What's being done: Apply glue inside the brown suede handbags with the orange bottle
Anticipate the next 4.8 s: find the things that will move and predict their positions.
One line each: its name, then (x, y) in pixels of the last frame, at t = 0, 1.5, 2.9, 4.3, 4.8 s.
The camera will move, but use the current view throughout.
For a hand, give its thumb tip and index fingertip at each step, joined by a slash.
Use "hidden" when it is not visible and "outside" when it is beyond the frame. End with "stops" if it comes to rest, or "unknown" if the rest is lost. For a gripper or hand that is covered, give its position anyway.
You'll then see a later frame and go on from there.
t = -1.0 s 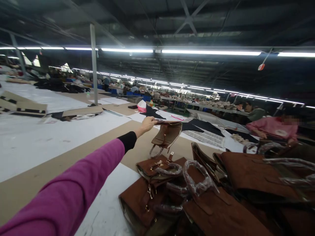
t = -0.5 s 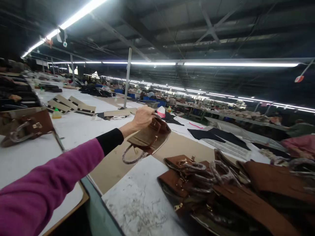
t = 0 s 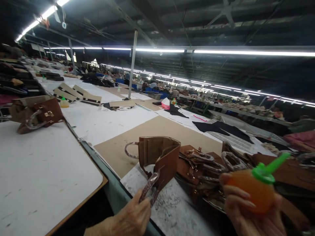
brown suede handbag: (158, 163) (173, 187) (159, 182) (126, 196) (123, 206)
orange glue bottle with green nozzle: (252, 190) (207, 155) (191, 157) (214, 181) (201, 179)
left hand: (149, 215)/(147, 214) (188, 186)/(187, 181) (153, 164)/(150, 161) (146, 160)/(146, 159) (144, 173)/(145, 170)
right hand: (259, 190)/(232, 170) (218, 150)/(203, 147) (201, 148)/(189, 148) (214, 179)/(214, 166) (198, 181)/(206, 164)

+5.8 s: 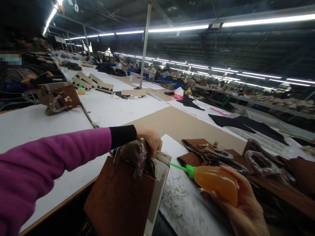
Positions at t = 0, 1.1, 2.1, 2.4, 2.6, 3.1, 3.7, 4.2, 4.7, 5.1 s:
brown suede handbag: (128, 189) (132, 187) (136, 189) (137, 190) (137, 190) (139, 190) (140, 185) (149, 153) (152, 157) (149, 161)
orange glue bottle with green nozzle: (216, 182) (215, 181) (211, 192) (217, 198) (215, 189) (213, 208) (203, 222) (208, 197) (196, 186) (192, 182)
left hand: (150, 162)/(152, 162) (152, 161)/(154, 162) (153, 158)/(155, 159) (154, 159)/(155, 160) (154, 159)/(156, 160) (155, 159)/(156, 160) (154, 158)/(157, 160) (162, 135)/(163, 135) (159, 151)/(159, 152) (156, 154)/(157, 155)
right hand: (211, 186)/(223, 168) (213, 183)/(223, 167) (208, 196)/(215, 176) (213, 201)/(221, 179) (214, 195)/(223, 174) (209, 213)/(217, 189) (200, 232)/(205, 202) (209, 198)/(212, 184) (193, 188)/(203, 176) (189, 183)/(199, 173)

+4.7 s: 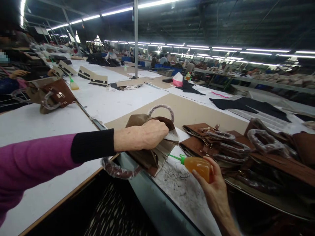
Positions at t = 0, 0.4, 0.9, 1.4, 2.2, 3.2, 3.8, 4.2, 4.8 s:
brown suede handbag: (152, 144) (149, 148) (144, 157) (140, 163) (139, 167) stops
orange glue bottle with green nozzle: (198, 167) (194, 164) (191, 169) (192, 177) (190, 183) (188, 190) (185, 199) (185, 200) (185, 209)
left hand: (158, 138)/(159, 139) (156, 141)/(157, 142) (151, 152)/(154, 148) (142, 160)/(150, 152) (140, 166)/(149, 158) (141, 162)/(149, 157) (143, 162)/(148, 158) (145, 163)/(149, 157) (145, 161)/(148, 158)
right hand: (195, 169)/(205, 158) (191, 165)/(200, 155) (189, 170)/(196, 160) (191, 175)/(198, 167) (190, 180)/(197, 173) (187, 188)/(192, 177) (185, 198)/(189, 183) (185, 198)/(189, 185) (185, 207)/(187, 193)

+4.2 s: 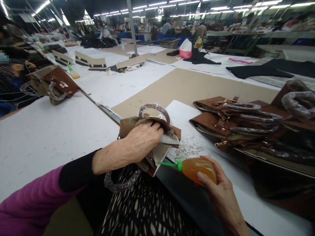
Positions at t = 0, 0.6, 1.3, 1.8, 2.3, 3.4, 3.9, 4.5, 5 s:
brown suede handbag: (150, 143) (149, 144) (149, 144) (149, 143) (150, 136) (155, 110) (169, 125) (185, 141) (164, 146)
orange glue bottle with green nozzle: (198, 171) (199, 179) (199, 183) (197, 185) (199, 162) hidden outside (295, 147) (303, 146)
left hand: (154, 140)/(158, 135) (154, 138)/(157, 135) (155, 138)/(157, 134) (156, 136)/(158, 133) (155, 128)/(160, 126) (164, 104)/(170, 102) unknown
right hand: (199, 170)/(203, 159) (200, 178)/(201, 165) (200, 177)/(196, 170) (198, 180)/(199, 171) (194, 164)/(206, 152) unknown

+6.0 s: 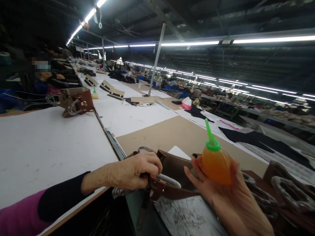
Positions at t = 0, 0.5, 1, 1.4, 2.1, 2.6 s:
brown suede handbag: (162, 178) (164, 179) (164, 177) (169, 173) (177, 165) (175, 188)
orange glue bottle with green nozzle: (216, 165) (209, 160) (208, 157) (207, 155) (268, 195) outside
left hand: (143, 178)/(148, 182) (162, 170)/(155, 153) (169, 159)/(158, 157) unknown
right hand: (231, 158)/(214, 153) (224, 153)/(209, 149) (221, 152)/(208, 146) (221, 151)/(207, 146) (311, 209)/(258, 176) outside

